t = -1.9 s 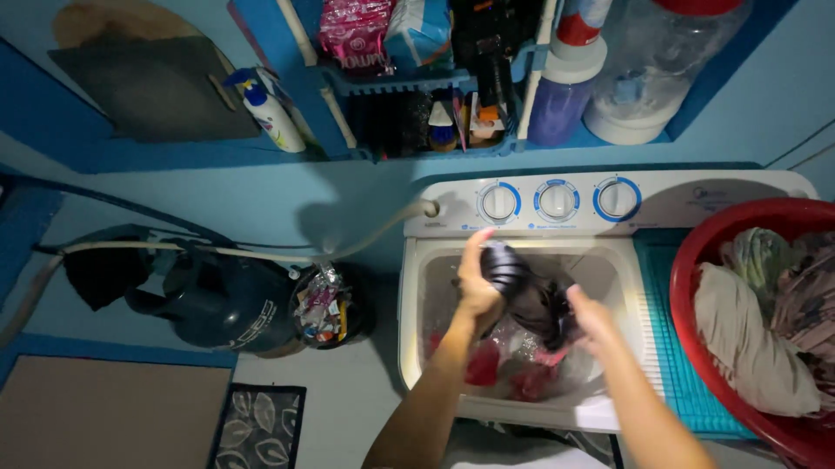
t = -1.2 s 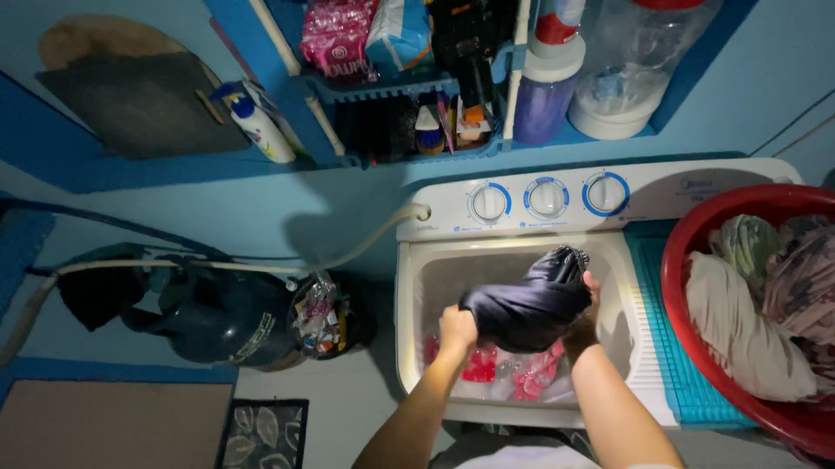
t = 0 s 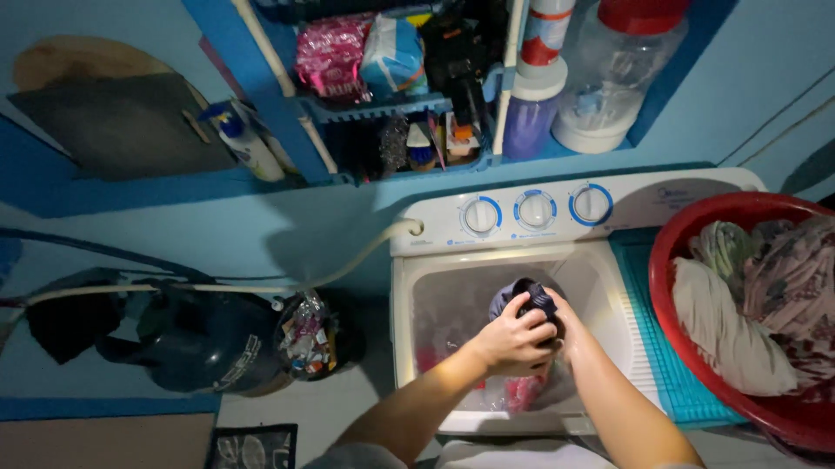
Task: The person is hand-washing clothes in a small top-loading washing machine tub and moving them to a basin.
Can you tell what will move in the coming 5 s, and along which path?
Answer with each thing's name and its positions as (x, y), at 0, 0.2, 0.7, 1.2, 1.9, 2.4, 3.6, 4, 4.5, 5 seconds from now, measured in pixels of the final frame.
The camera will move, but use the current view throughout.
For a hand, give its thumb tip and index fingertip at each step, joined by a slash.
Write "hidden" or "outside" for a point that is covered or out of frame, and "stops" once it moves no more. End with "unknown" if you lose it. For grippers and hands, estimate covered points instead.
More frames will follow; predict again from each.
black garment: (524, 302) (553, 308) (503, 308) (492, 301) (489, 319) (510, 334) outside (757, 270) (768, 275) (772, 266)
left hand: (542, 362)/(557, 354) (563, 327)/(562, 312) (457, 274)/(464, 277) (498, 271)/(503, 275) (488, 296)/(486, 301) (474, 303)/(507, 333) (808, 161)/(788, 187) (782, 167)/(730, 165) (813, 242)/(797, 208) (813, 222)/(796, 178)
right hand: (537, 299)/(525, 286) (547, 303)/(539, 291) (533, 292)/(538, 272) (480, 363)/(476, 358) (478, 370)/(475, 365) (509, 300)/(512, 269) outside outside/(830, 315) (768, 310)/(822, 270) (782, 303)/outside

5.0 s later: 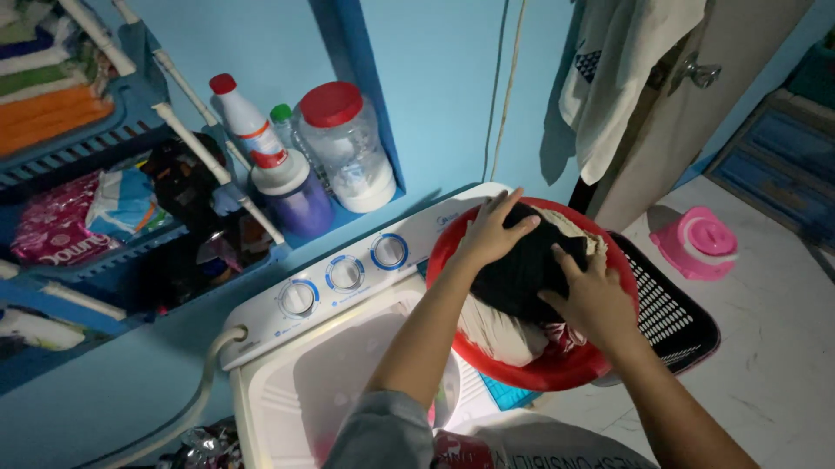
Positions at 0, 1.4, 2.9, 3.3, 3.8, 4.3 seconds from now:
red garment: hidden (407, 452) (378, 403) (374, 385) (417, 418) (433, 426)
left hand: (538, 222)/(521, 188) (368, 430)/(372, 421) (382, 413)/(376, 401) (359, 402)/(372, 392) (400, 428)/(386, 417) (361, 454)/(368, 457)
right hand: (541, 298)/(555, 243) outside (361, 372)/(355, 369) (372, 366)/(363, 368) (435, 414)/(423, 391) (467, 382)/(457, 382)

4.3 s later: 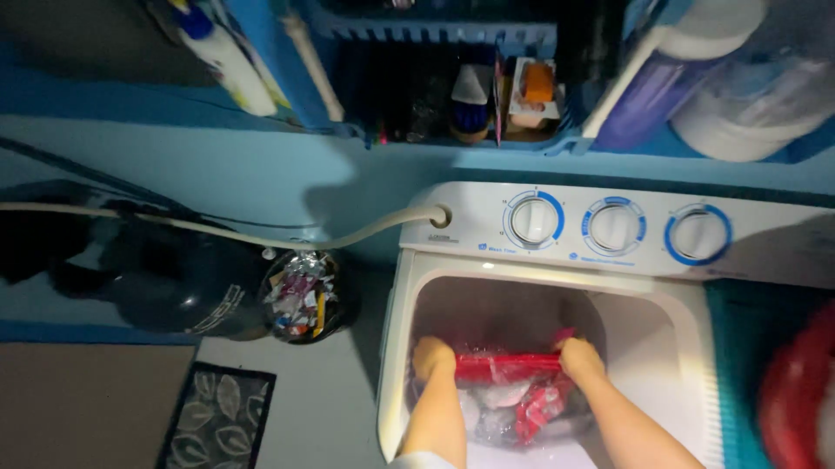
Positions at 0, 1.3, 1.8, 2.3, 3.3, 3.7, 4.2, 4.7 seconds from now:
red garment: (506, 367) hidden (522, 340) (564, 344) (564, 345) (547, 371) (555, 318) (531, 323)
left hand: (432, 343)/(434, 348) (481, 335)/(483, 324) (510, 366)/(482, 298) (554, 371)/(550, 329) (539, 365)/(555, 394) (525, 422)/(579, 386) (578, 341)/(561, 324) (566, 278)/(565, 290)
right hand: (566, 357)/(553, 347) (501, 372)/(504, 365) (545, 346)/(536, 336) (601, 332)/(583, 332) (587, 282)/(571, 283) (557, 312)/(536, 302) (582, 290)/(568, 290) (525, 386)/(528, 398)

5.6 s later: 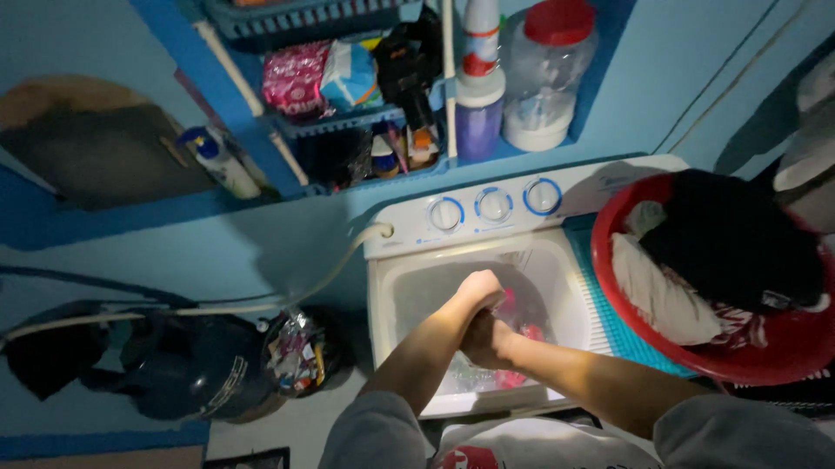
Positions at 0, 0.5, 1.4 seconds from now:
red garment: (506, 279) (524, 281) (678, 316)
left hand: (495, 301)/(492, 296) (491, 244)/(513, 273) (676, 301)/(647, 281)
right hand: (468, 343)/(458, 335) (543, 293)/(558, 262) (720, 313)/(755, 300)

